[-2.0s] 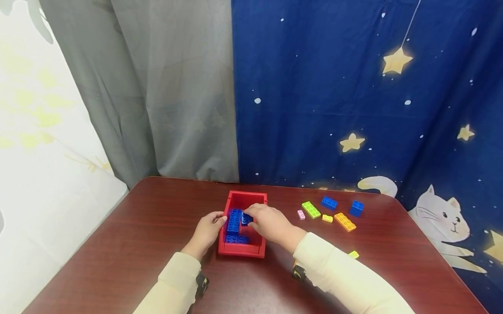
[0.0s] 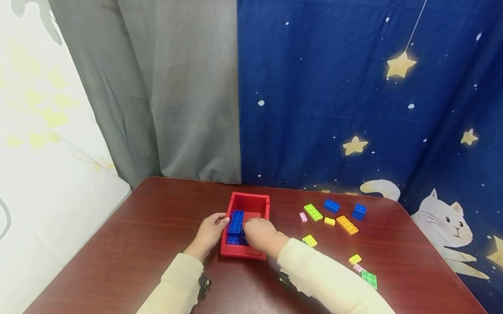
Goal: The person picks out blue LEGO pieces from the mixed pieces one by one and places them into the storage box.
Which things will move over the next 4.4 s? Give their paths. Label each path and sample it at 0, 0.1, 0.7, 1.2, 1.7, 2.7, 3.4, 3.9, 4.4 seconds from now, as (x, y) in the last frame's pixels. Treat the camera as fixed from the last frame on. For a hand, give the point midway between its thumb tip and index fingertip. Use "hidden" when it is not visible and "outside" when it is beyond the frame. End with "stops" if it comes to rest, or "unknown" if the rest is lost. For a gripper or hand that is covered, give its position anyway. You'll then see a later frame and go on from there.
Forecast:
right hand: (241, 235) (241, 235) (240, 237) (244, 230) (253, 229) (297, 208) (319, 202) (321, 203) (324, 206)

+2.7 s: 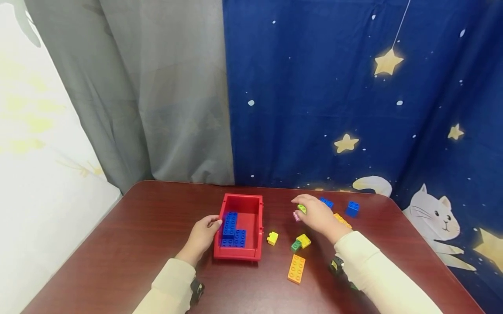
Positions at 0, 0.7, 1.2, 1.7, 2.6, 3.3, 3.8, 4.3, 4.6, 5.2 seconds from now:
rectangular blue LEGO brick: (327, 202) (327, 202) (321, 203) (322, 203) (323, 202) (322, 202) (311, 187) (290, 186) (280, 189) (264, 196)
right hand: (289, 208) (312, 200) (315, 202) (318, 204) (322, 204) (319, 202) (308, 188) (286, 187) (276, 190) (259, 198)

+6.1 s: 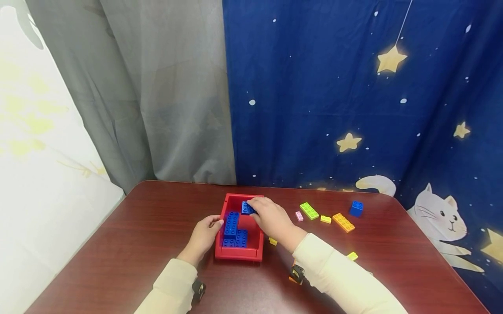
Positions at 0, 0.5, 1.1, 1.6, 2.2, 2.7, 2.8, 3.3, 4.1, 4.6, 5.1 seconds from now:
rectangular blue LEGO brick: (248, 208) (243, 213) (242, 217) (242, 222) (241, 224) (241, 226) (240, 226) (240, 226) (241, 225) (240, 225) hidden
right hand: (244, 211) (239, 215) (239, 219) (239, 222) (237, 224) (237, 224) (238, 224) (238, 224) (238, 223) (238, 225) (239, 227)

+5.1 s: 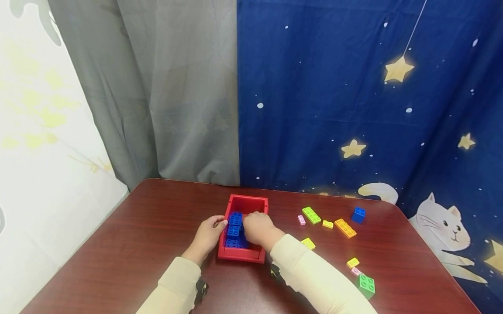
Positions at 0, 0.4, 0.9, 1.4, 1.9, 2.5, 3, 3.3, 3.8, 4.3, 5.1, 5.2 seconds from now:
right hand: (242, 227) (241, 230) (241, 231) (238, 224) (243, 230) (261, 243) (285, 244) (303, 240) (330, 234) (344, 226) (356, 218) (356, 218)

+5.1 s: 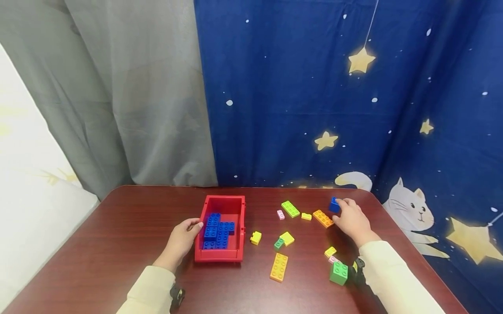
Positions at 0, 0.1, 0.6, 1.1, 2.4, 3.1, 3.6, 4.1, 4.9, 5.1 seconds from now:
tall square blue LEGO brick: (335, 205) (335, 205) (336, 204) (335, 204) (334, 207) (335, 205) (333, 201) (324, 190) (293, 187) (285, 189)
right hand: (332, 209) (333, 209) (334, 205) (332, 204) (331, 205) (332, 203) (329, 198) (321, 187) (290, 185) (282, 188)

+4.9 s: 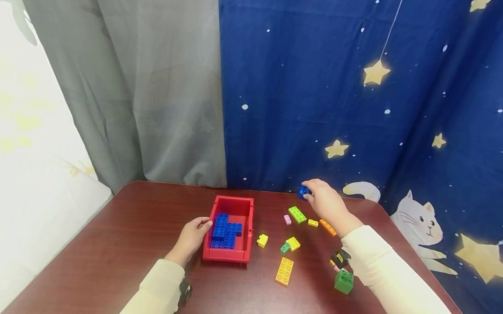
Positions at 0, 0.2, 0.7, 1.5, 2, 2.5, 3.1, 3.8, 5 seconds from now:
tall square blue LEGO brick: (303, 192) (295, 194) (278, 199) (251, 206) (240, 209) (236, 211) (232, 213) (231, 216) hidden
right hand: (300, 190) (291, 193) (274, 199) (245, 207) (234, 209) (230, 211) (227, 212) (226, 215) unknown

